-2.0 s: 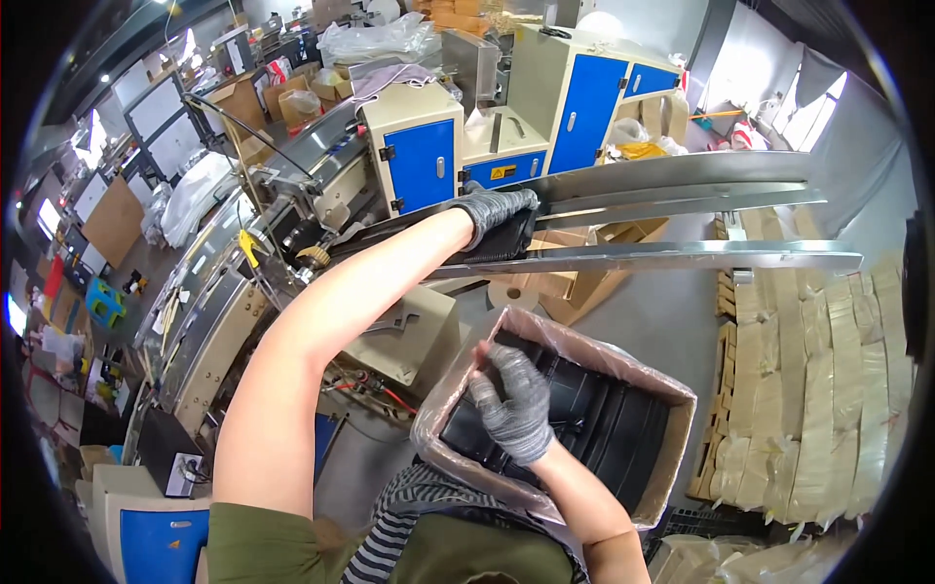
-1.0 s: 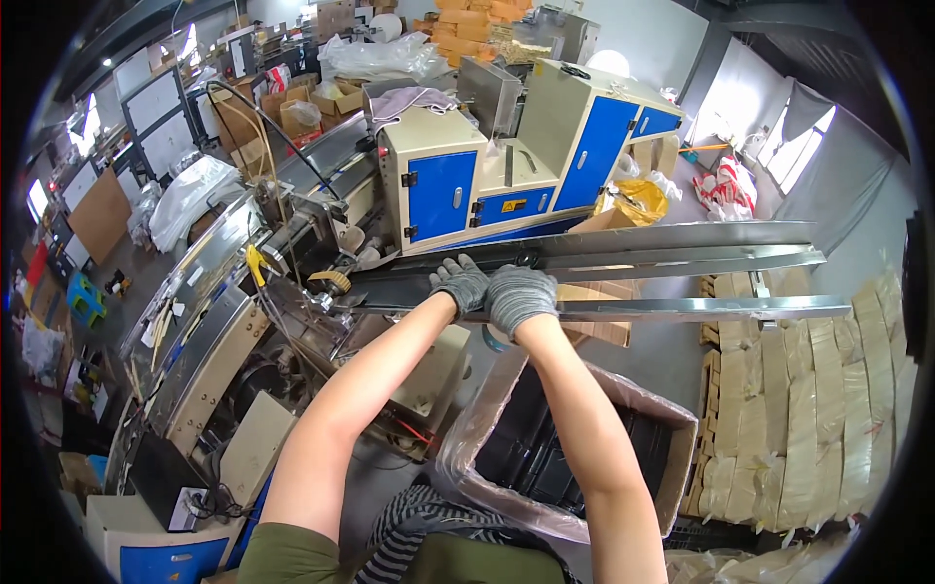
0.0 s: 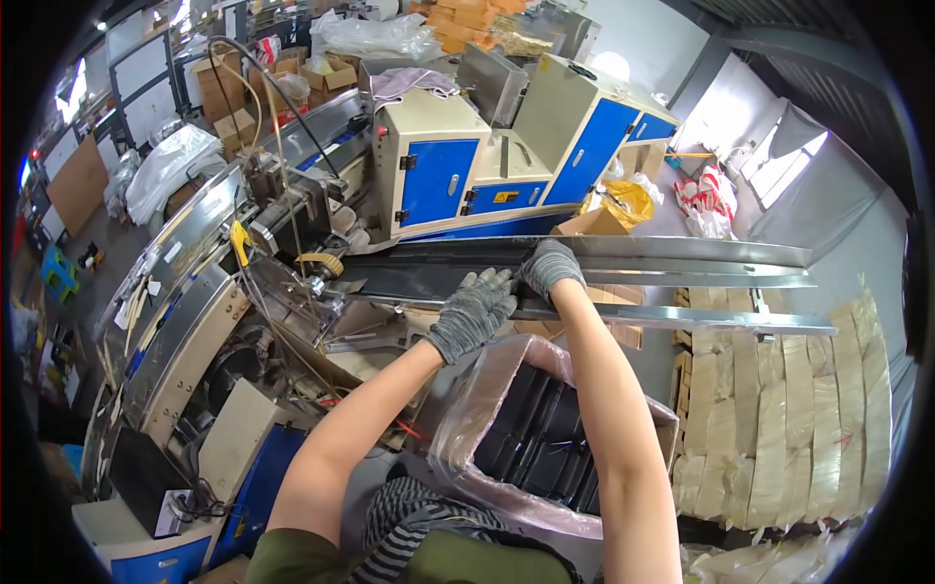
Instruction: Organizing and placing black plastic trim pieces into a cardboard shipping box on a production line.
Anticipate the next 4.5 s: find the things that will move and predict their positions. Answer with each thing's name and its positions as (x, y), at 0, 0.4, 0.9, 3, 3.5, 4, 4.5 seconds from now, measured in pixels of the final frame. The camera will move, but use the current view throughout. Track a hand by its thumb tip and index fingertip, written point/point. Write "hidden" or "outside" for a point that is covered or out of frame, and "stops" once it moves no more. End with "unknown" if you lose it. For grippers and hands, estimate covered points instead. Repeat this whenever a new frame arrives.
left hand: (510, 307)/(513, 283) (504, 309)/(509, 287) (504, 298)/(506, 281) (531, 470)/(531, 460) (552, 448)/(550, 441) (544, 443)/(544, 442) (546, 496)/(571, 450)
right hand: (530, 265)/(535, 259) (543, 347)/(540, 344) (523, 265)/(527, 261) (596, 410)/(597, 400) (562, 451)/(565, 440) (565, 450)/(564, 445) (560, 496)/(560, 496)

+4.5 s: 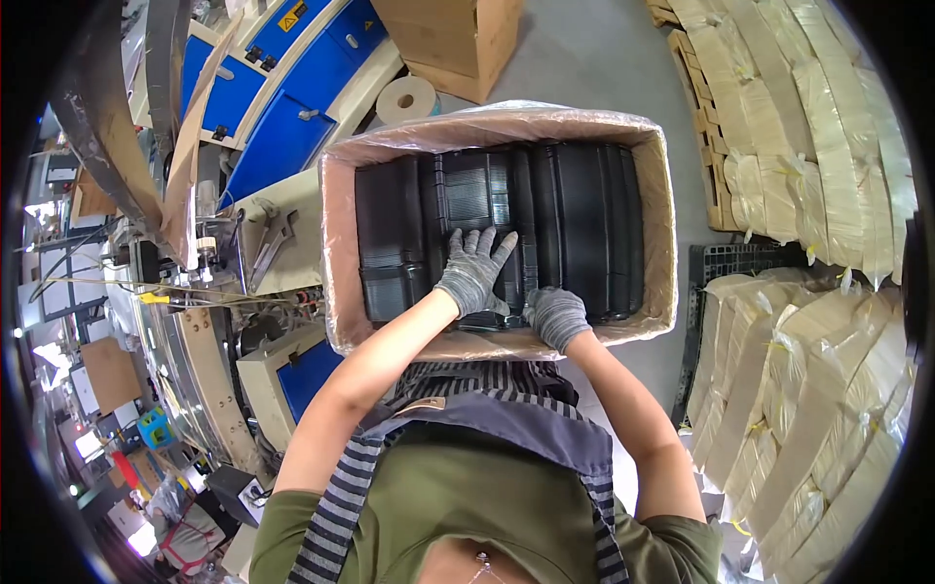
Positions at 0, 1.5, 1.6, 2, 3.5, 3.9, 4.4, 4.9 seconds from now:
stack of black plastic pieces: (529, 285) (90, 209) (143, 158) (156, 157) hidden hidden hidden hidden
left hand: (504, 310)/(511, 232) (119, 56)/(159, 36) (194, 13)/(237, 8) (186, 67)/(235, 54) (273, 270)/(269, 248) (217, 231)/(195, 197) (211, 231)/(182, 189) (207, 228)/(193, 189)
right hand: (526, 300)/(533, 296) (88, 136)/(113, 87) (142, 77)/(165, 49) (213, 91)/(221, 64) (196, 86)/(194, 47) (183, 92)/(190, 77) (195, 87)/(191, 40) (215, 54)/(206, 19)

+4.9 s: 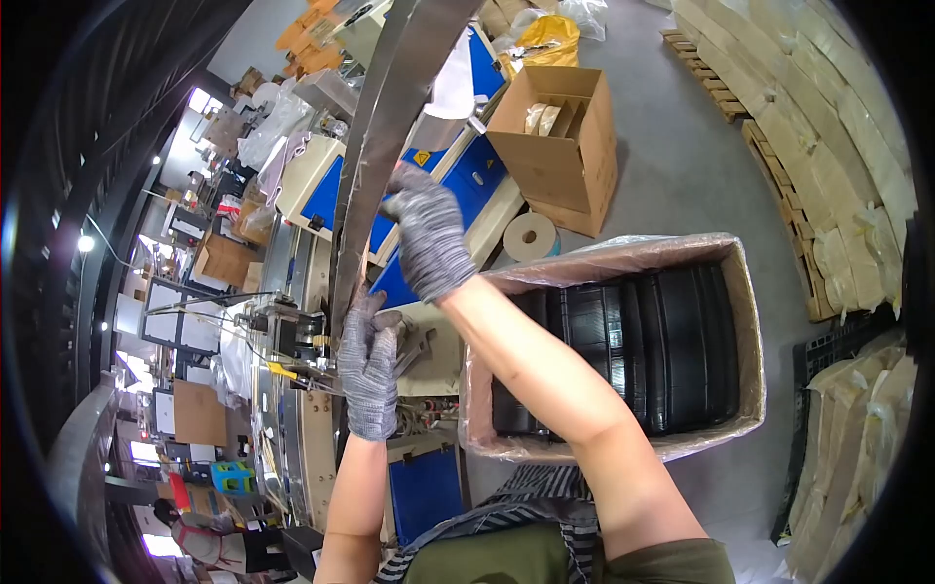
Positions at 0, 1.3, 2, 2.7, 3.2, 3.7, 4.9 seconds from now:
stack of black plastic pieces: hidden (639, 419) (641, 425) hidden hidden hidden (460, 406)
left hand: (387, 327)/(375, 297) (620, 427)/(627, 421) (634, 433)/(633, 427) (634, 423)/(637, 420) (635, 412)/(637, 407) (629, 410)/(629, 403) (484, 402)/(478, 379)
right hand: (395, 199)/(384, 169) (652, 419)/(650, 416) (633, 423)/(631, 427) (655, 414)/(655, 414) (649, 405)/(647, 406) (648, 392)/(645, 396) (459, 402)/(465, 387)

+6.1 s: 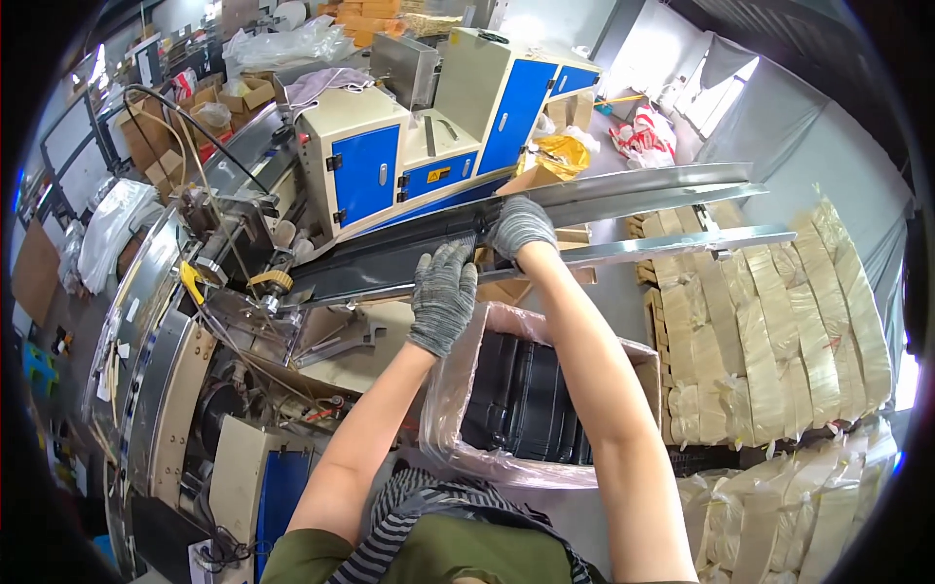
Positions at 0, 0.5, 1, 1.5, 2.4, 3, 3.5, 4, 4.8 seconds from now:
stack of black plastic pieces: hidden hidden hidden (587, 436) (586, 438) (609, 409) (671, 218) (621, 216) (554, 233)
left hand: (469, 268)/(466, 249) (467, 277)/(466, 253) (574, 392)/(580, 373) (604, 411)/(609, 362) (609, 410)/(617, 379) (642, 393)/(644, 365) (689, 178)/(669, 192) (623, 184)/(614, 199) (524, 189)/(514, 193)
right hand: (495, 221)/(499, 219) (483, 222)/(488, 215) (596, 421)/(603, 412) (603, 433)/(609, 416) (602, 435)/(610, 417) (603, 433)/(610, 417) (746, 238)/(745, 210) (635, 202)/(628, 188) (595, 206)/(596, 194)

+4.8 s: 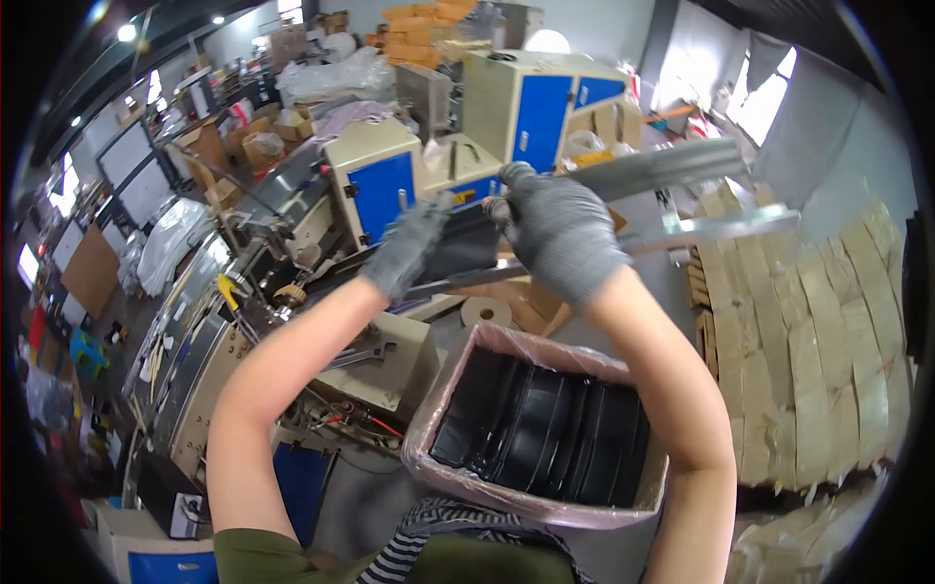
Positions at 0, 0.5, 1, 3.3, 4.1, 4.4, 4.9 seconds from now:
stack of black plastic pieces: hidden (593, 480) (582, 489) (560, 215) hidden hidden hidden
stack of black plastic pieces: hidden hidden hidden hidden (670, 470) (629, 482) (627, 483)
left hand: (447, 198)/(453, 204) (612, 462)/(628, 416) (607, 479)/(625, 438) (550, 248)/(554, 202) (623, 460)/(633, 431) (601, 501)/(619, 485) (607, 500)/(611, 502)
right hand: (511, 207)/(518, 193) (623, 493)/(626, 490) (599, 502)/(608, 491) (583, 187)/(591, 174) (693, 502)/(692, 500) (670, 534)/(667, 532) (655, 525)/(651, 523)

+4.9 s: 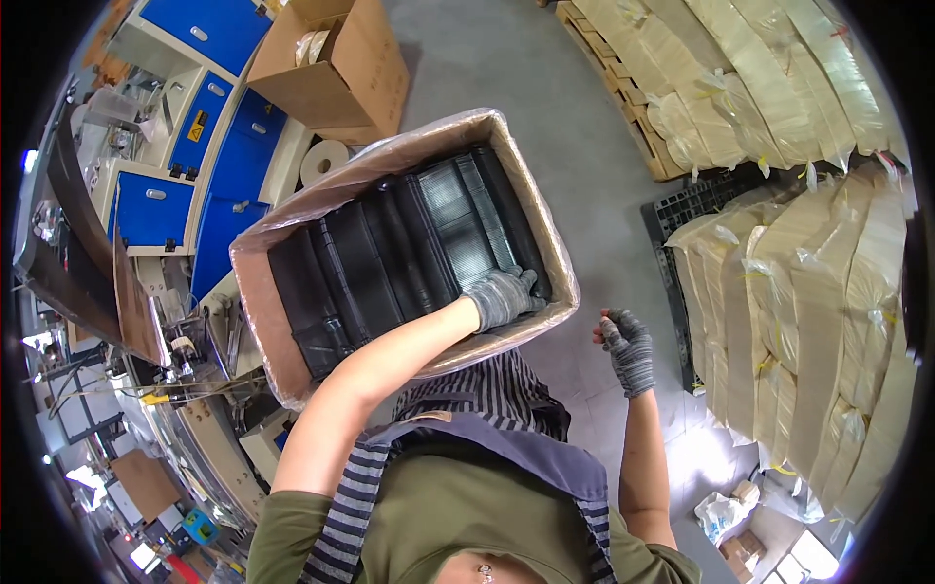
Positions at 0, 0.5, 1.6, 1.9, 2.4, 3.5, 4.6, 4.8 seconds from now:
stack of black plastic pieces: (526, 285) (525, 283) (257, 371) hidden (72, 219) (75, 248) hidden hidden
left hand: (525, 308)/(536, 304) (527, 309)/(536, 303) (260, 294)/(254, 278) unknown
right hand: (606, 318)/(602, 314) (589, 326)/(586, 321) (333, 308)/(273, 286) unknown

